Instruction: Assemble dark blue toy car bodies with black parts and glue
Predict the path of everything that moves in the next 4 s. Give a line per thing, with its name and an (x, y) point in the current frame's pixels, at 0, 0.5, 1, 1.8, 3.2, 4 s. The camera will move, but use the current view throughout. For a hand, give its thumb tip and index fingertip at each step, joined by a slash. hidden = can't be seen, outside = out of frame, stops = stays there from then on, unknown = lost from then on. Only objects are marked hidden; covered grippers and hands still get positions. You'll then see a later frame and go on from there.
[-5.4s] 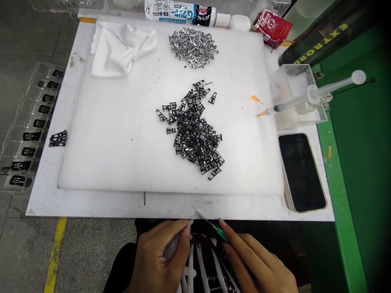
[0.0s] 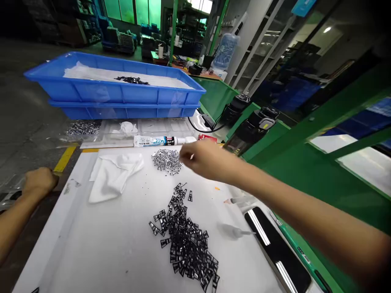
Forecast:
translucent glue squeeze bottle: (232, 232) (232, 232) (232, 232) (232, 232) (275, 265) (265, 283)

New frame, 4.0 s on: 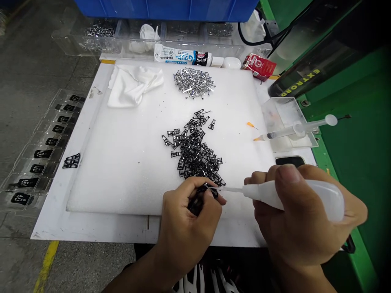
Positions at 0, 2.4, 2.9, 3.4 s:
translucent glue squeeze bottle: (299, 197) (250, 145) stops
left hand: (217, 193)/(222, 194) (216, 187)/(216, 189) (218, 190)/(221, 194) (220, 191)/(223, 194)
right hand: (277, 166)/(298, 213) (260, 162)/(268, 149) (343, 110)/(349, 101) unknown

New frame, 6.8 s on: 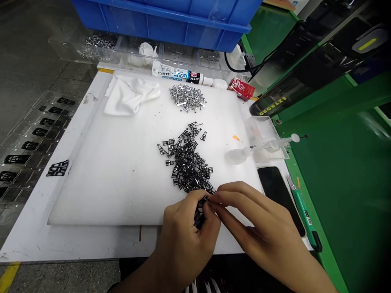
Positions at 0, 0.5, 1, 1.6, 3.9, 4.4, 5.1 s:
dark blue toy car body: (200, 212) (201, 214) (204, 214) (204, 213) (193, 198) (194, 196) (197, 199)
syringe with orange tip: (274, 144) (274, 144) (274, 144) (274, 144) (274, 144) (272, 154) (269, 177)
small silver part: (207, 198) (210, 201) (213, 204) (230, 212) hidden hidden hidden
left hand: (207, 206)/(214, 203) (208, 210)/(218, 205) (209, 213)/(217, 210) (208, 210)/(216, 204) (184, 188)/(191, 166) (182, 186)/(190, 166) (188, 190)/(190, 169)
right hand: (218, 207)/(210, 202) (214, 209)/(211, 207) (216, 207)/(217, 212) (231, 207)/(234, 213) (237, 168)/(245, 152) unknown

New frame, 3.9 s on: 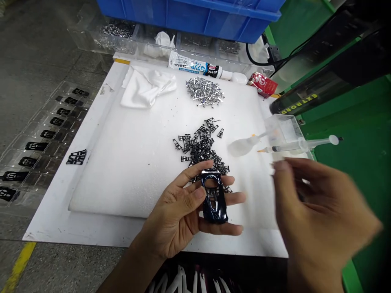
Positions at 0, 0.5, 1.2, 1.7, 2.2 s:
syringe with orange tip: (301, 145) (303, 155) (308, 181) (291, 181) (292, 184)

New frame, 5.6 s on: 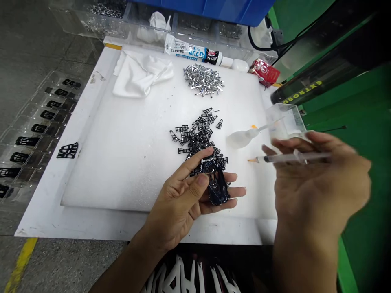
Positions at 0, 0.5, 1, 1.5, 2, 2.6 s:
dark blue toy car body: (215, 181) (221, 185) (203, 170) (207, 175) (214, 178) (216, 183)
small black plastic insert: hidden hidden (223, 202) (228, 201) (225, 179) (223, 186)
left hand: (209, 175)/(215, 150) (218, 188)/(227, 162) (193, 172)/(195, 145) (195, 171)/(195, 145) (206, 178)/(210, 154) (207, 181)/(209, 156)

